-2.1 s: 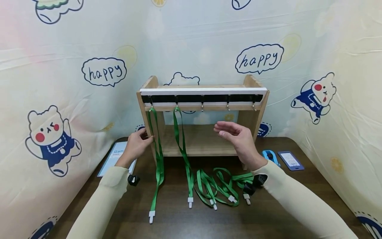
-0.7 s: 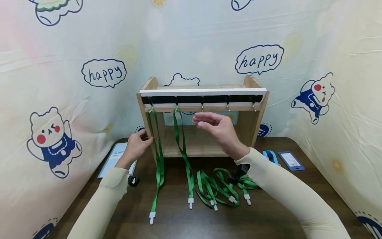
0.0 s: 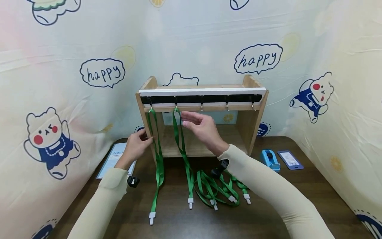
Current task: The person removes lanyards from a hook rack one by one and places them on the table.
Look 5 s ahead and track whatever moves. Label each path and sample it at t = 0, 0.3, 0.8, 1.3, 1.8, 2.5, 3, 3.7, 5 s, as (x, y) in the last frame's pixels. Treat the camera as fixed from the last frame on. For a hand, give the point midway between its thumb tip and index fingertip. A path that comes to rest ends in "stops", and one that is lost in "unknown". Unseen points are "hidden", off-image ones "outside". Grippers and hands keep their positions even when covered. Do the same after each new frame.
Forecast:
green lanyard with white clip: (184, 155) (183, 155) (177, 158) (178, 157) (177, 157) (180, 172) (183, 186) (181, 192) (181, 188)
right hand: (176, 118) (169, 116) (164, 117) (164, 114) (164, 117) (159, 145) (162, 176) (166, 180) (170, 172)

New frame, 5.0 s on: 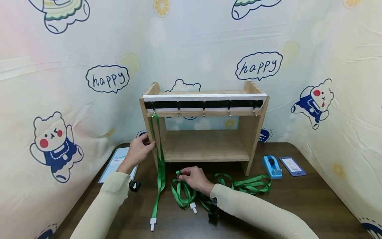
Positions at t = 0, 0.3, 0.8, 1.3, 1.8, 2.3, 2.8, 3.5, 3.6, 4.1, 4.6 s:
right hand: (172, 176) (173, 175) (175, 170) (171, 154) (167, 128) (159, 123) (152, 121) (147, 120) (145, 121) (142, 122) (142, 121)

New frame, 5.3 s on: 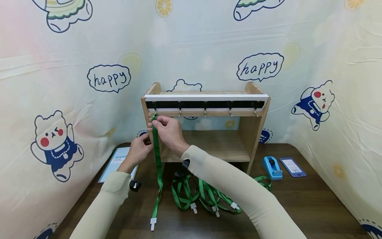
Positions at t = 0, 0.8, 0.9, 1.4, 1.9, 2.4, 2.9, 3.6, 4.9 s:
green lanyard with white clip: (159, 168) (158, 183) (159, 188) (158, 203) (163, 206) stops
right hand: (145, 120) (142, 154) (140, 161) (140, 189) (149, 185) (153, 182) (154, 178) (181, 154) (239, 135)

